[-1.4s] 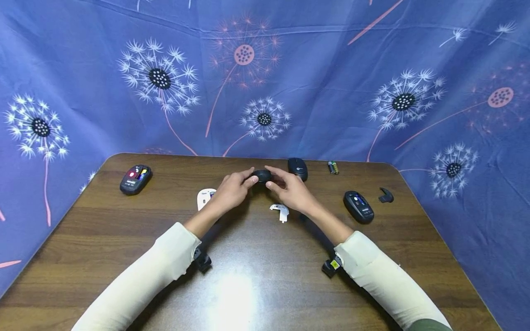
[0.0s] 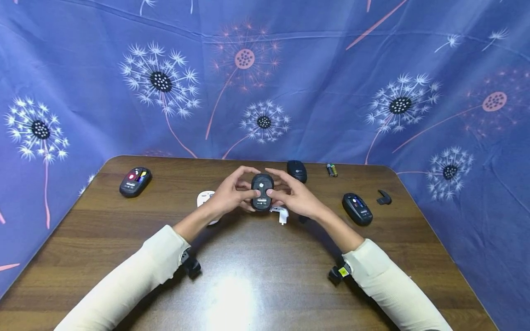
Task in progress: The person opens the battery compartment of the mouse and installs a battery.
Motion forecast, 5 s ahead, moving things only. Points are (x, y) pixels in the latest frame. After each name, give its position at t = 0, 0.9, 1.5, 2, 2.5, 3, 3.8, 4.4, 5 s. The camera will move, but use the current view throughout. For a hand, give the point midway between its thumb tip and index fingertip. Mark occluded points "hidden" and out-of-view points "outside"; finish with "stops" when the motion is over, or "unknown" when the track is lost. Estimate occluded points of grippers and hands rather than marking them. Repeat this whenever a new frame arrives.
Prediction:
black curved battery cover: (265, 179) (265, 179) (269, 178) (277, 206) (278, 226) (273, 226) stops
right hand: (271, 183) (266, 185) (276, 182) (283, 208) (284, 229) (278, 228) (296, 212) (324, 186) (342, 171)

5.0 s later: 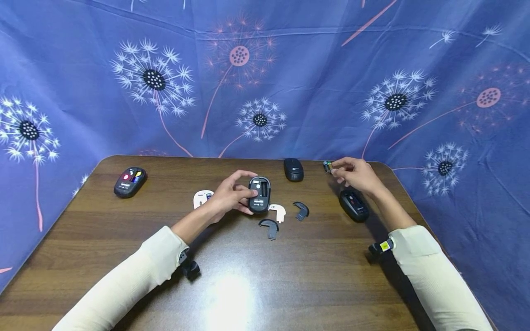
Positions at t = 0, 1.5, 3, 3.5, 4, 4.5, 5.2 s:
green and yellow battery: (330, 166) (334, 167) (342, 162) (341, 161) (341, 162) (328, 163) (305, 172)
right hand: (338, 169) (340, 168) (347, 163) (347, 158) (346, 159) (331, 162) (308, 170)

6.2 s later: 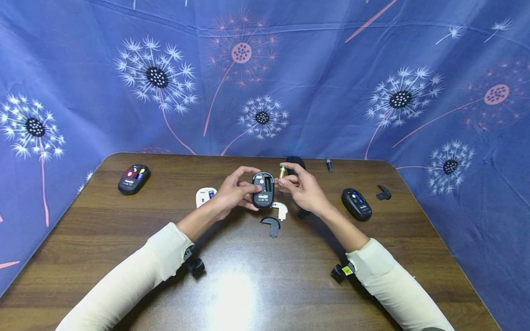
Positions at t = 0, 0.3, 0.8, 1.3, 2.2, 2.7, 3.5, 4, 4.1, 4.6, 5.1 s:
black wireless mouse: (263, 190) (263, 191) (263, 191) (261, 189) (265, 188) (266, 187) (276, 185) (298, 183) (303, 183) (320, 179) (334, 175)
green and yellow battery: (282, 173) (278, 174) (269, 176) (265, 182) (269, 181) (273, 180) (280, 179) (302, 176) (307, 176) (323, 173) (338, 169)
left hand: (265, 181) (265, 181) (265, 181) (262, 179) (266, 179) (267, 177) (277, 177) (297, 172) (302, 171) (319, 171) (334, 169)
right hand: (285, 173) (281, 173) (271, 177) (273, 174) (272, 179) (273, 177) (288, 177) (309, 174) (315, 173) (334, 169) (351, 166)

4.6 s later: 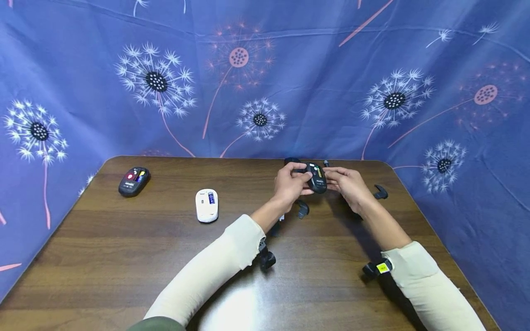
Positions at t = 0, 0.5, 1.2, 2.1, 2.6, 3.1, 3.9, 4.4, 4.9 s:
black wireless mouse: (316, 178) (330, 175) (338, 176) (354, 181) stops
green and yellow battery: (320, 173) (334, 169) (341, 170) (357, 175) stops
left hand: (316, 171) (330, 169) (339, 172) (354, 175) (354, 172) (348, 165) (319, 151) (299, 155) (295, 160)
right hand: (331, 170) (347, 166) (353, 165) (372, 168) (372, 168) (360, 155) (323, 152) (310, 159) (306, 163)

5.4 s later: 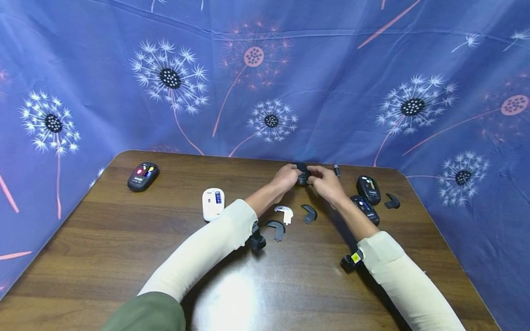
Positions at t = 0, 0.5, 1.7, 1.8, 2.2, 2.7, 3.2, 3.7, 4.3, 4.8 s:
black wireless mouse: (301, 173) (298, 173) (284, 180) (284, 180) (281, 182) (281, 185) (280, 183) (281, 185) (280, 190) (283, 191)
black curved battery cover: hidden hidden (286, 169) (285, 169) (283, 171) (284, 173) (285, 169) (293, 163) (303, 174) (299, 188)
left hand: (304, 169) (296, 173) (286, 174) (286, 174) (285, 173) (285, 176) (285, 174) (286, 175) (285, 180) (287, 182)
right hand: (314, 173) (312, 175) (296, 173) (295, 173) (291, 173) (289, 176) (290, 173) (299, 165) (308, 176) (303, 189)

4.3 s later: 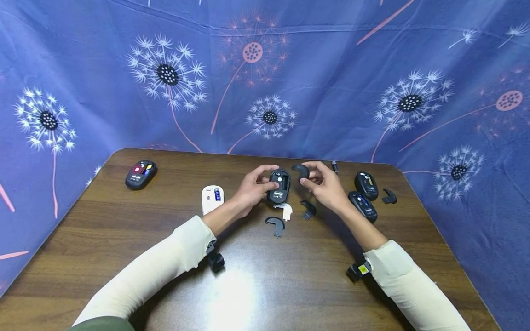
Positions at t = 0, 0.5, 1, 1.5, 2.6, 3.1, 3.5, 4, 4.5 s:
black curved battery cover: (302, 171) (297, 185) stops
black and silver battery: (335, 166) (335, 166) (335, 166) (335, 166) (336, 165) (336, 167) (326, 165) (308, 165) (297, 170)
right hand: (307, 173) (301, 186) (300, 186) (313, 175) (339, 166) (340, 168) (331, 165) (312, 164) (301, 169)

